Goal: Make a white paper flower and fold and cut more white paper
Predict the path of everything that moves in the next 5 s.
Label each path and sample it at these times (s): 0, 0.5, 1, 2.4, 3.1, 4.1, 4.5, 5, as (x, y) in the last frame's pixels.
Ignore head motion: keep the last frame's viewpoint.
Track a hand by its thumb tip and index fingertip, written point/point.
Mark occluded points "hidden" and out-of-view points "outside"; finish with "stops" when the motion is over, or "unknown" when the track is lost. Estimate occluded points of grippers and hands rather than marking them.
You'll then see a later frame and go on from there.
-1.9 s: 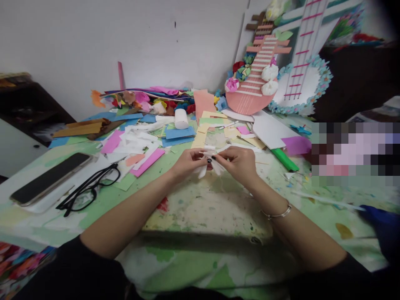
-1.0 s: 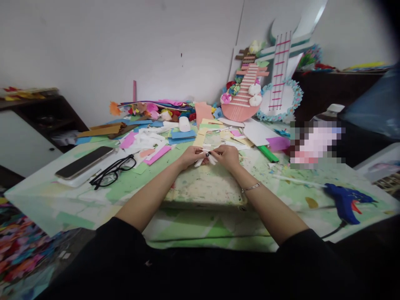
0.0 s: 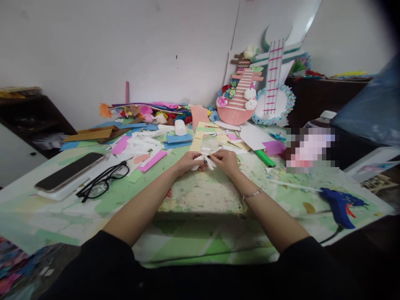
white paper flower: (204, 159) (204, 160) (204, 159) (197, 151) (196, 158) (200, 160) stops
left hand: (209, 163)/(209, 161) (209, 162)/(209, 161) (209, 163)/(209, 162) (201, 154)/(200, 152) (204, 156)/(205, 150) (207, 158)/(205, 154) (208, 161)/(209, 153) (204, 152)/(206, 153)
right hand: (211, 156)/(210, 160) (211, 156)/(210, 160) (210, 156)/(210, 160) (219, 152)/(218, 155) (213, 155)/(213, 156) (210, 155)/(212, 157) (213, 153)/(216, 157) (215, 156)/(213, 159)

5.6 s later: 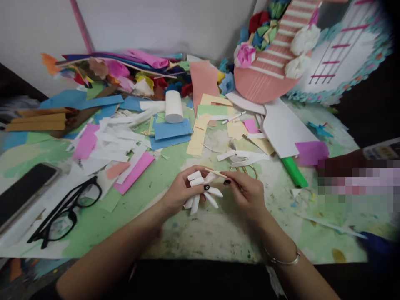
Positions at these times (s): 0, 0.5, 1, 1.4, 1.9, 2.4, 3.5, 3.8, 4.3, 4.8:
white paper flower: (201, 189) (207, 187) (209, 188) (209, 176) (204, 174) (207, 175) (209, 179) (208, 180) (204, 178) (203, 183)
thin wooden stick: (219, 174) (212, 177) (221, 167) (220, 153) (217, 158) (217, 158) (222, 158) (219, 158) (209, 164) (207, 161)
left hand: (210, 186)/(211, 173) (213, 190)/(215, 175) (214, 185)/(212, 175) (218, 174)/(212, 166) (210, 169)/(205, 164) (212, 168)/(208, 167) (216, 167)/(207, 167) (213, 168)/(207, 166) (211, 167)/(209, 164) (211, 169)/(211, 163)
right hand: (229, 180)/(218, 176) (222, 184)/(214, 180) (218, 177)/(219, 180) (214, 164)/(219, 166) (216, 167)/(219, 172) (213, 170)/(219, 174) (213, 168)/(220, 173) (212, 168)/(219, 173) (219, 166)/(211, 165) (223, 168)/(208, 158)

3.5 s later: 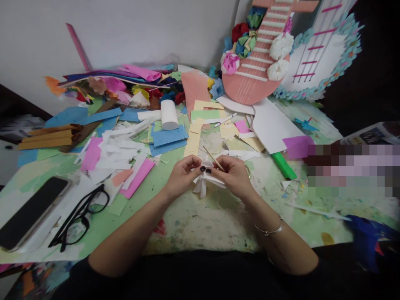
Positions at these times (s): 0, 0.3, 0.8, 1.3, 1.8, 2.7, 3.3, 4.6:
white paper flower: (204, 178) (203, 179) (199, 178) (199, 182) (198, 184) (197, 181) (202, 181) (201, 177)
thin wooden stick: (213, 159) (211, 159) (203, 165) (201, 163) (198, 165) (205, 166) (204, 168) (207, 170)
right hand: (206, 168)/(213, 172) (206, 168)/(212, 172) (212, 166)/(205, 165) (215, 168)/(202, 160) (211, 168)/(201, 163) (212, 166)/(209, 165) (211, 168)/(210, 171) (211, 170)/(212, 174)

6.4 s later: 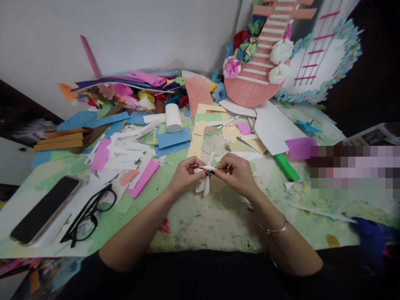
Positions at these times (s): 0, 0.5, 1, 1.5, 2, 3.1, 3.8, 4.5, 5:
white paper flower: (206, 174) (203, 175) (207, 173) (206, 174) (206, 173) (202, 173) (204, 167) (210, 177) (208, 184)
thin wooden stick: (214, 169) (214, 170) (214, 171) (217, 170) (216, 171) (216, 170) (224, 158) (223, 165) (212, 167)
left hand: (210, 172)/(202, 170) (209, 168)/(205, 169) (209, 169)/(206, 170) (212, 174)/(206, 168) (212, 176)/(206, 169) (212, 173)/(204, 169) (206, 170)/(202, 158) (212, 184)/(215, 169) (210, 171)/(209, 173)
right hand: (213, 169)/(221, 173) (212, 171)/(219, 173) (213, 170)/(218, 175) (213, 170)/(219, 173) (213, 171)/(220, 174) (212, 169)/(216, 174) (226, 159)/(223, 160) (215, 169)/(219, 171) (211, 174)/(216, 173)

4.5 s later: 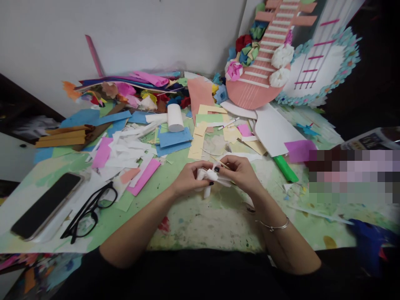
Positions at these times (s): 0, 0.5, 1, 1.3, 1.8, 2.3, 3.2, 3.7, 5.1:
white paper flower: (211, 177) (208, 183) stops
thin wooden stick: (224, 165) (213, 167) (215, 168) (214, 166) (213, 164) (208, 163) (213, 167) (214, 170) (220, 171)
left hand: (212, 183)/(215, 169) (211, 171)/(210, 173) (209, 177)/(210, 174) (210, 174)/(206, 173) (211, 174)/(210, 166) (211, 171)/(211, 167) (211, 168)/(211, 170) (210, 171)/(211, 173) (212, 174)/(211, 172)
right hand: (216, 169)/(220, 171) (211, 173)/(217, 173) (211, 171)/(215, 173) (212, 171)/(215, 173) (220, 168)/(209, 162) (219, 169)/(207, 163) (214, 168)/(214, 172) stops

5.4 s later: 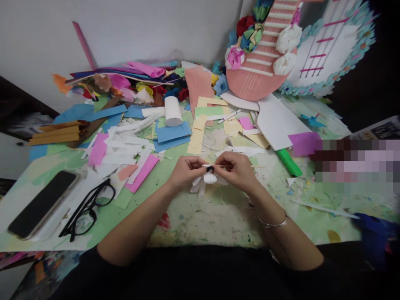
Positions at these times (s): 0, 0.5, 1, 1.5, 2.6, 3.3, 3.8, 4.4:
white paper flower: (206, 178) (207, 177) (206, 178) (208, 180) (207, 173) stops

